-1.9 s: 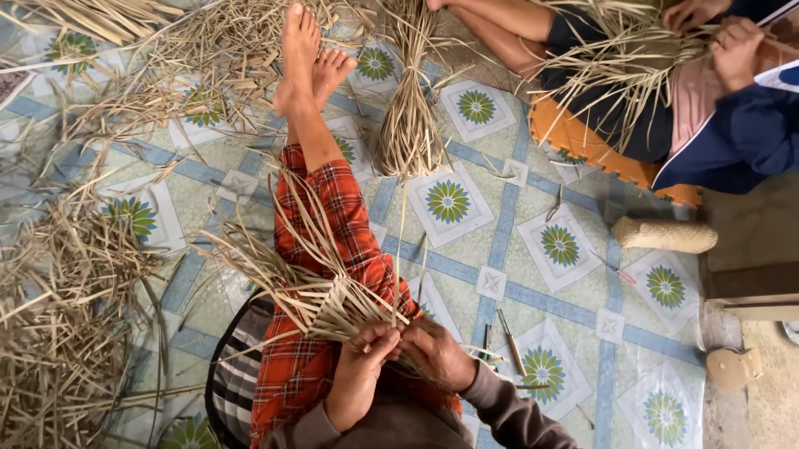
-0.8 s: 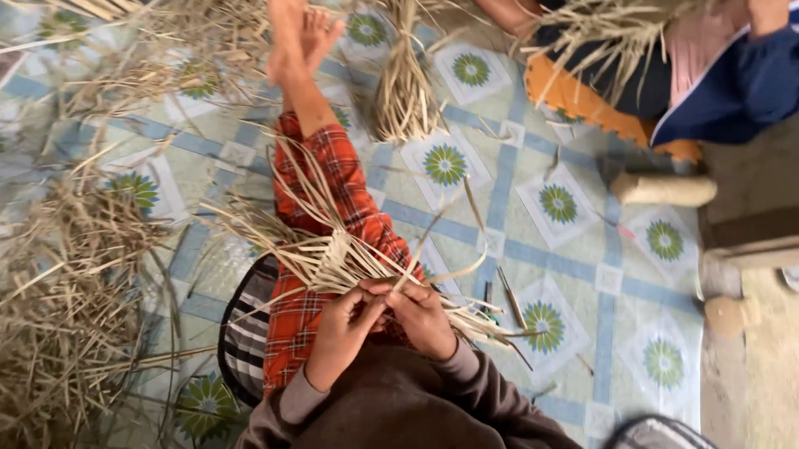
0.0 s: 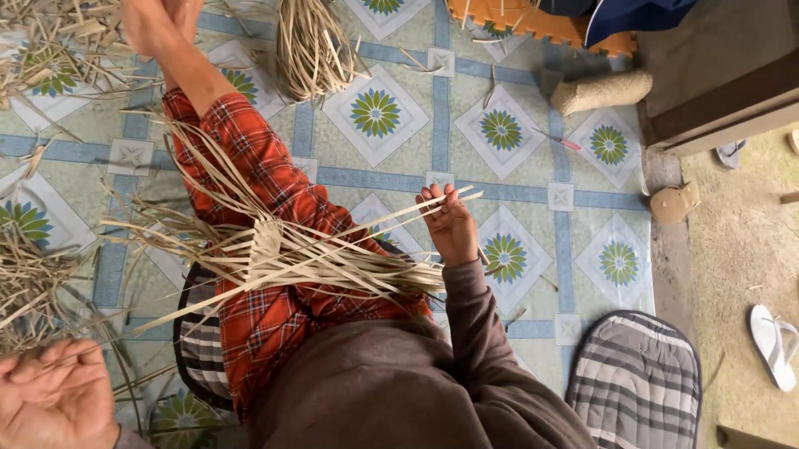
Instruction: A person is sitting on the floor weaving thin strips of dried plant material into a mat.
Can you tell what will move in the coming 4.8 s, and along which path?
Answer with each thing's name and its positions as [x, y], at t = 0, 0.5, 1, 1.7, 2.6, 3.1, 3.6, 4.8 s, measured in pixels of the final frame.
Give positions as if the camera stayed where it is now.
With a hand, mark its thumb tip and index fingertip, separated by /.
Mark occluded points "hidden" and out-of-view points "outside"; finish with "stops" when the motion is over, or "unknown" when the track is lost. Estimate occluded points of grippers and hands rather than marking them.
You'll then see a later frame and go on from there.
long dried plant strip: hidden [93, 371] [151, 328] [320, 266] [344, 279] [342, 275] [348, 291] [407, 283]
left hand: outside/[6, 369] [33, 390]/[52, 389] [86, 360]/[59, 367] [276, 282]/[276, 263] [325, 292]/[326, 279] [335, 299]/[336, 291] [343, 295]/[340, 292] [347, 291]/[358, 276]
right hand: [447, 197]/[447, 190] [466, 196]/[459, 190] [488, 196]/[486, 191] [427, 204]/[439, 178] [353, 276]/[359, 276] [355, 275]/[356, 270] [350, 291]/[348, 292] [419, 241]/[419, 223]

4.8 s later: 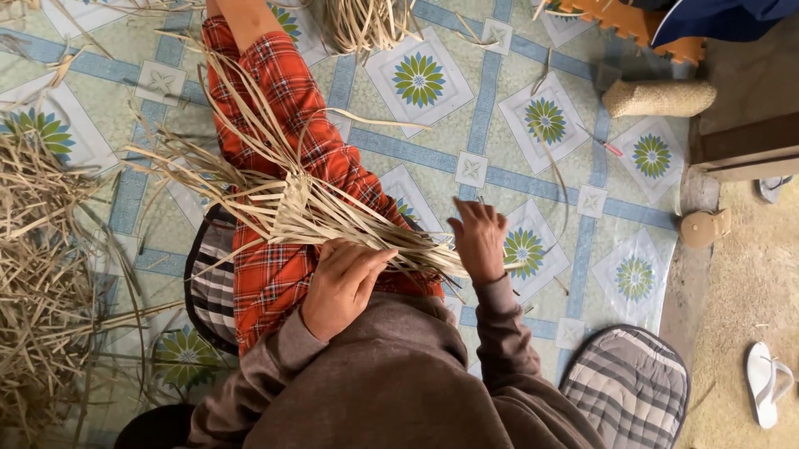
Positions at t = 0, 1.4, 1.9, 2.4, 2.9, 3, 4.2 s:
long dried plant strip: [437, 259] [301, 281] [292, 259] [166, 46] [83, 139] [70, 148] [311, 227]
left hand: [382, 258]/[398, 246] [75, 229]/[91, 231] [14, 273]/[7, 257] [234, 245]/[235, 229] [322, 236]/[315, 227] [326, 237]/[319, 229] [301, 239]/[295, 230]
right hand: [451, 218]/[454, 199] [551, 338]/[557, 342] [592, 246]/[593, 248] [461, 207]/[461, 220] [366, 244]/[358, 228] [363, 240]/[354, 226] [397, 153]/[375, 125]

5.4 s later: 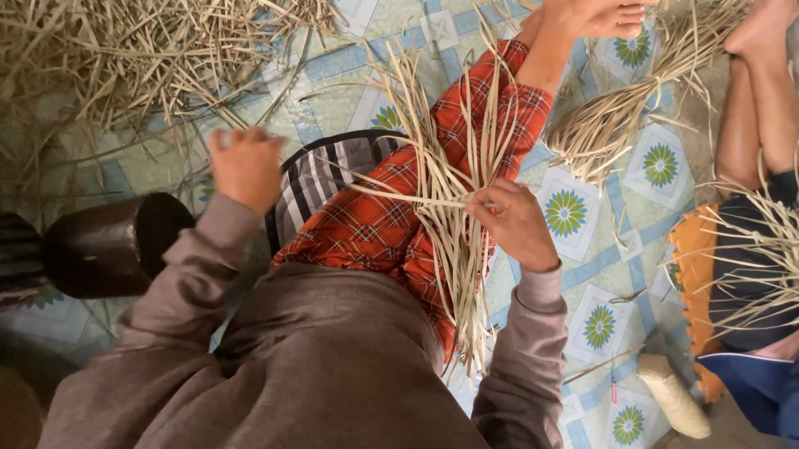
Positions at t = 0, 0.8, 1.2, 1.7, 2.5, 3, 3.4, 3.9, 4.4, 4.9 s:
partly woven mat of dried strips: [452, 200] [449, 203] [450, 204] [450, 201] [448, 203] [448, 202] [448, 204] [435, 208] [444, 210] [437, 211]
long dried plant strip: [418, 200] [431, 201] [440, 197] [440, 192] [446, 192] [446, 192] [446, 196] [463, 192] [447, 204] [434, 205]
left hand: [275, 167]/[280, 145] [435, 203]/[425, 168] [442, 202]/[421, 184] [440, 186]/[423, 162] [440, 192]/[432, 191] [442, 195]/[435, 195] [443, 196]/[437, 198] [417, 201]/[411, 203] [431, 199]/[426, 199] [431, 203]/[428, 201]
right hand: [475, 204]/[471, 206] [459, 196]/[457, 198] [460, 193]/[458, 194] [460, 190]/[459, 191] [457, 191]/[457, 192] [455, 193]/[456, 193] [457, 198]/[455, 199] [573, 176]/[575, 174] [492, 201]/[493, 191] [445, 205]/[434, 202]

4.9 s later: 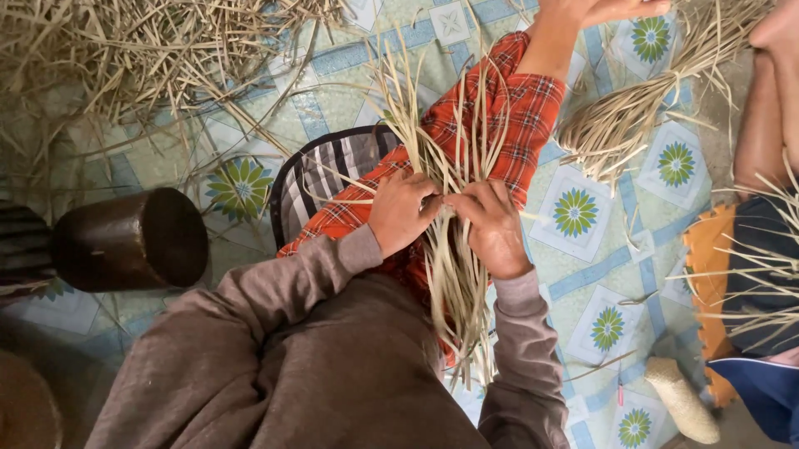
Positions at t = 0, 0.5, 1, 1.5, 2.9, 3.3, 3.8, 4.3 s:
right hand: [456, 204]/[446, 200] [446, 199]/[451, 201] [452, 214]/[452, 211] [432, 229]/[442, 220] [456, 226]/[455, 226] [466, 200]/[458, 186] [463, 194]/[464, 200] [458, 198]/[455, 187]

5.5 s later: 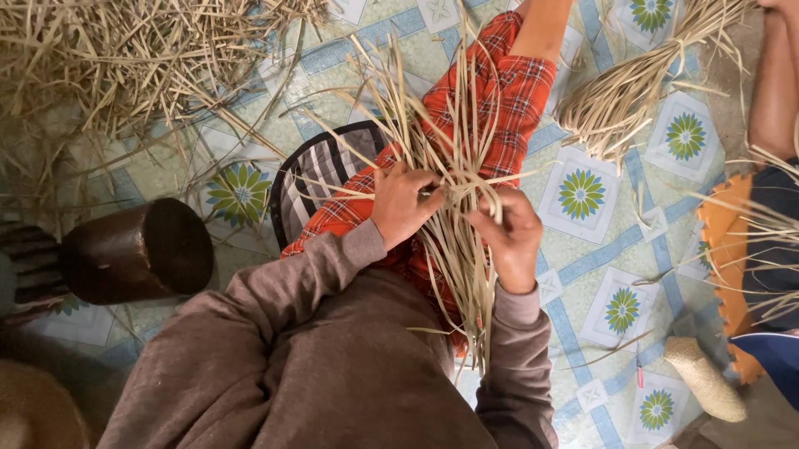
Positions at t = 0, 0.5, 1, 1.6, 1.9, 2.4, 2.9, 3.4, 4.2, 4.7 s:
right hand: [472, 207]/[482, 200] [455, 218]/[455, 216] [450, 196]/[447, 183] [451, 176]/[453, 179] [460, 198]/[470, 191] [454, 214]/[457, 211] [458, 208]/[467, 209] [457, 208]/[464, 208] [460, 174]/[455, 173] [467, 198]/[478, 196]

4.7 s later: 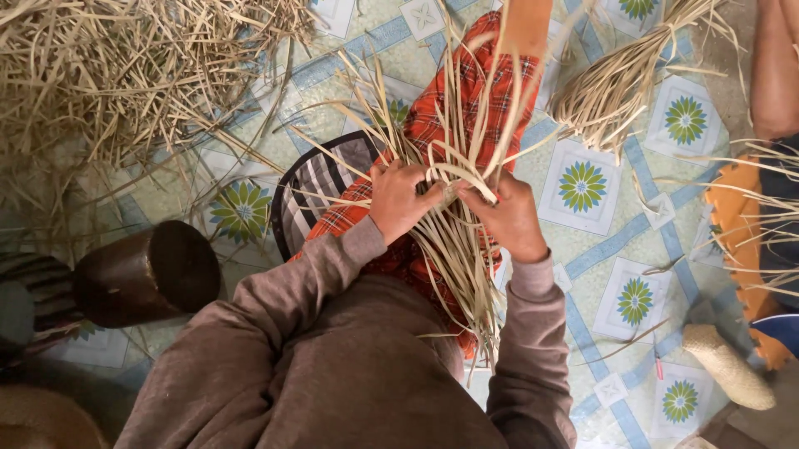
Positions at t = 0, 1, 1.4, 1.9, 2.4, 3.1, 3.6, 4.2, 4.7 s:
left hand: [440, 179]/[433, 183] [447, 181]/[441, 183] [460, 179]/[437, 191] [459, 185]/[431, 193] [451, 181]/[437, 195] [463, 178]/[443, 191] [448, 181]/[437, 186] [457, 181]/[437, 186] [470, 190]/[444, 196]
right hand: [460, 193]/[471, 191] [459, 203]/[469, 204] [469, 200]/[482, 215] [463, 197]/[475, 199] [534, 214]/[502, 186] [468, 181]/[470, 184] [454, 209]/[455, 216] [460, 313]/[465, 313] [433, 238]/[437, 232]

